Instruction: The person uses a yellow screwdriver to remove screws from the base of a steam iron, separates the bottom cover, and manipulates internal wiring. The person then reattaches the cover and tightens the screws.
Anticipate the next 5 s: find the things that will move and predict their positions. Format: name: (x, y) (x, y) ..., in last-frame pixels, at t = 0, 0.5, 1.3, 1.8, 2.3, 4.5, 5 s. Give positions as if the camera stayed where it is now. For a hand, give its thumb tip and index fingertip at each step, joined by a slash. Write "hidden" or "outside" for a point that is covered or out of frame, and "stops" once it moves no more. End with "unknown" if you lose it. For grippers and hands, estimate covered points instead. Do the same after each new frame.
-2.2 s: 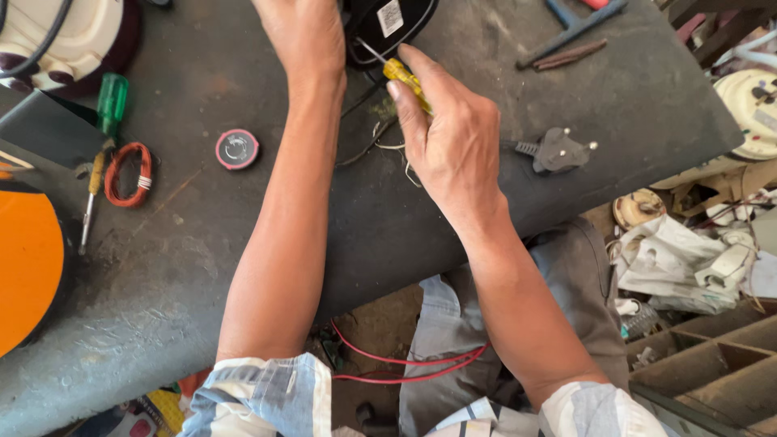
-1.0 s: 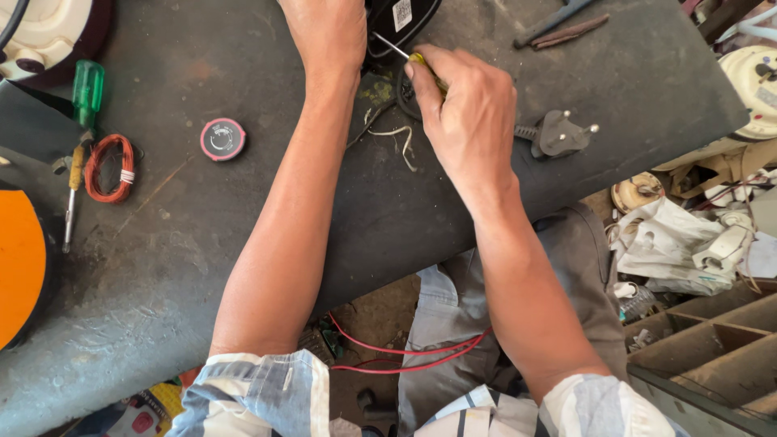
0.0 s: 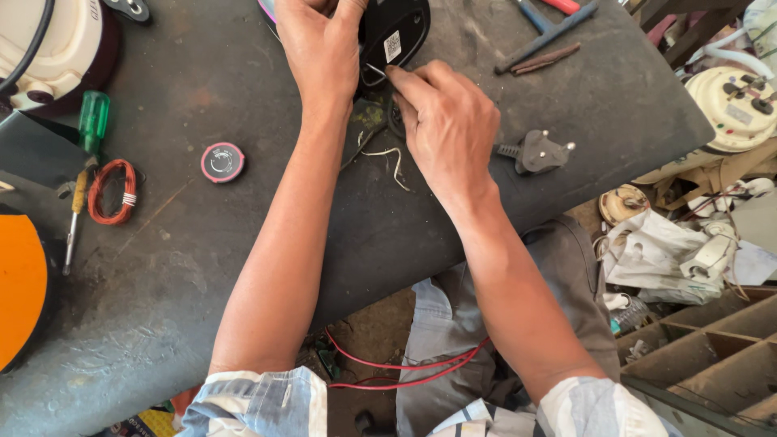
yellow screwdriver: (398, 83) (398, 91) (405, 97) (403, 94) (411, 91) (352, 78) (349, 79)
right hand: (397, 94)/(393, 71) (400, 95)/(390, 66) (396, 102)/(390, 78) (395, 92)/(389, 68) (400, 79)/(400, 69) (350, 95)/(350, 60) (354, 91)/(332, 76)

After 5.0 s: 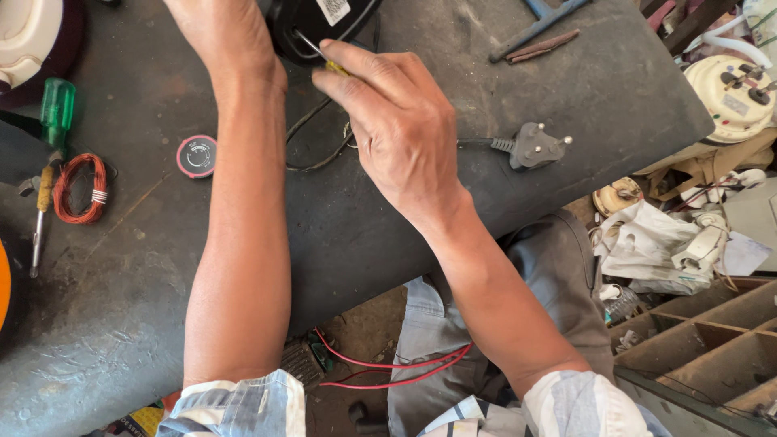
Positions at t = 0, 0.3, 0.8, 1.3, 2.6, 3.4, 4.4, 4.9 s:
yellow screwdriver: (335, 68) (377, 83) (386, 86) (390, 86) (377, 78) (383, 79) (397, 92) (399, 90)
grey and pink steam iron: hidden (329, 15) (338, 16) (342, 15) hidden (345, 12) stops
black iron base cover with white label: hidden (367, 30) (374, 32) (376, 32) hidden (378, 32) stops
right hand: (342, 80)/(316, 64) (376, 87)/(379, 59) (386, 90)/(385, 65) (386, 89)/(383, 66) (377, 83)/(379, 72) (376, 79)/(382, 71) (382, 89)/(387, 60) (386, 90)/(386, 60)

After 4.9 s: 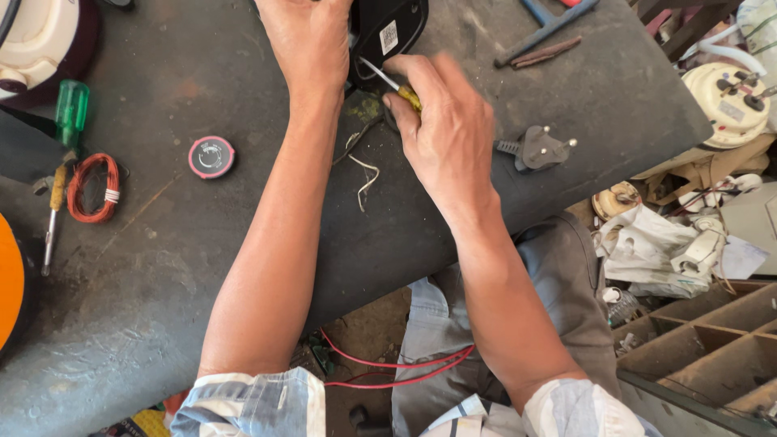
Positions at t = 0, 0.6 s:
yellow screwdriver: (406, 93) (405, 32)
right hand: (392, 93)/(394, 64) (353, 83)/outside

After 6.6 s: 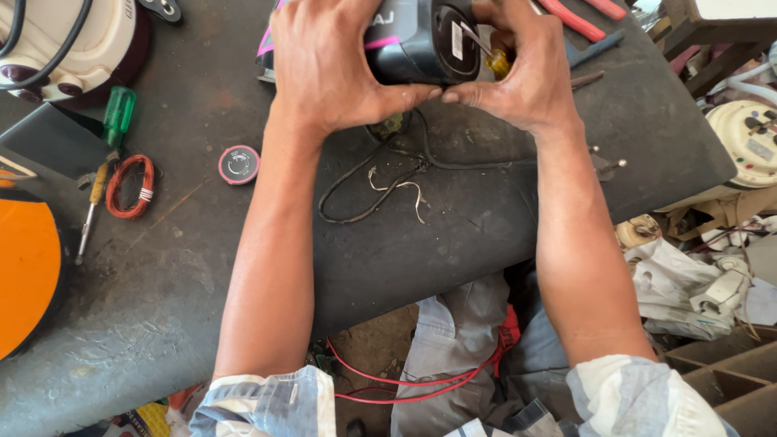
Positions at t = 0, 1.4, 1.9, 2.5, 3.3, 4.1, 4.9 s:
yellow screwdriver: (492, 57) (494, 84) (531, 70) (534, 125) (480, 99) (521, 88) (470, 90)
grey and pink steam iron: (358, 42) (360, 63) (368, 70) (370, 83) (371, 92) (373, 96) (372, 98)
black iron base cover with white label: (455, 42) (467, 59) (480, 69) (479, 79) (476, 63) (478, 69) (470, 52)
left hand: (414, 87)/outside (455, 128)/outside (455, 124)/outside (469, 95)/outside (460, 91)/outside (450, 83)/outside (442, 82)/outside
right hand: (445, 106)/(470, 13) (458, 121)/(474, 21) (523, 65)/(514, 26) (527, 136)/(535, 114) (480, 159)/(480, 106) (511, 108)/(490, 66) (476, 139)/(478, 85)

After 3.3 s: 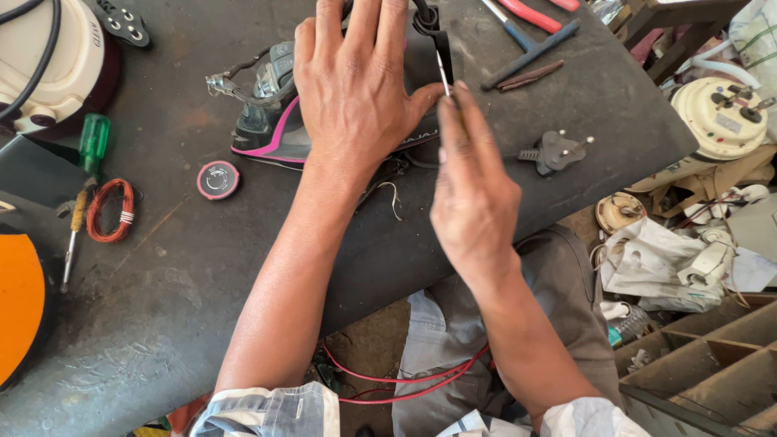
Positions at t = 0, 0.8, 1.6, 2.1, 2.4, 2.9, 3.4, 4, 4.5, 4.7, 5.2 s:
yellow screwdriver: (448, 95) (487, 81) (439, 87) (471, 78) (445, 79) (472, 152) (461, 130) (446, 108) (481, 101) (442, 102) (476, 104)
grey and pink steam iron: (344, 97) (346, 101) (345, 103) (345, 110) (345, 109) (344, 111) (343, 111) (333, 107) (332, 105) (330, 106) (320, 104)
black iron base cover with white label: (442, 61) (444, 66) (435, 51) (438, 52) (434, 47) (439, 61) (435, 60) (420, 45) (419, 42) (416, 45) (417, 63)
left hand: (430, 89)/outside (420, 82)/outside (411, 82)/outside (407, 70)/outside (411, 75)/outside (416, 68)/outside (412, 72)/outside (392, 63)/outside (390, 60)/outside (391, 59)/(355, 2) (400, 52)/(342, 1)
right hand: (455, 152)/(448, 101) (480, 101)/(455, 62) (450, 134)/(446, 81) (480, 101)/(454, 61) (468, 121)/(449, 68) (480, 173)/(470, 132) (478, 178)/(463, 131) (463, 139)/(446, 93) (480, 116)/(454, 82) (467, 141)/(443, 97) (484, 122)/(448, 99)

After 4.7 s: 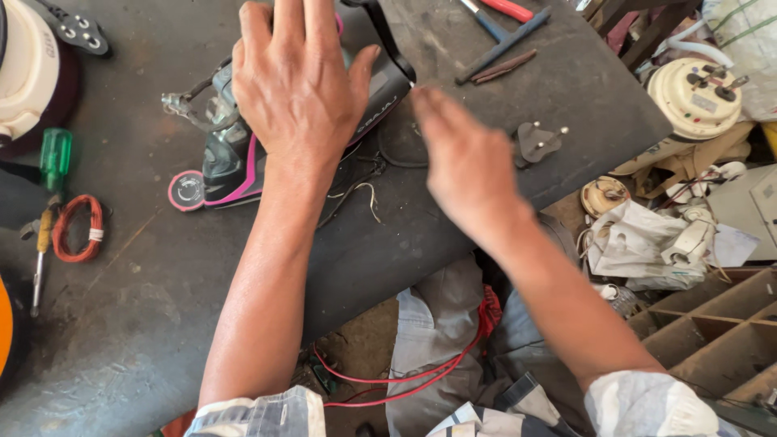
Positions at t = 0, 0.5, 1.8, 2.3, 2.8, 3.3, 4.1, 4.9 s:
yellow screwdriver: (419, 97) (453, 97) (341, 78) (349, 82) (349, 70) (369, 60) (392, 100) (389, 113)
grey and pink steam iron: (303, 107) (293, 106) (243, 123) (243, 124) (243, 121) (250, 118) (258, 127) (253, 123)
black iron base cover with white label: (387, 40) (389, 59) (329, 141) (337, 141) (356, 137) (378, 126) (374, 140) (371, 141)
left hand: (363, 56)/outside (372, 48)/outside (217, 22)/(201, 34) (229, 27)/(208, 34) (245, 10)/(225, 33) (272, 6)/(256, 32) (286, 68)/(267, 34) (319, 132)/outside
right hand: (447, 135)/(419, 92) (463, 115)/(425, 93) (321, 205)/(336, 74) (333, 208)/(336, 80) (358, 204)/(354, 76) (382, 196)/(368, 66) (361, 207)/(377, 85) (371, 204)/(374, 88)

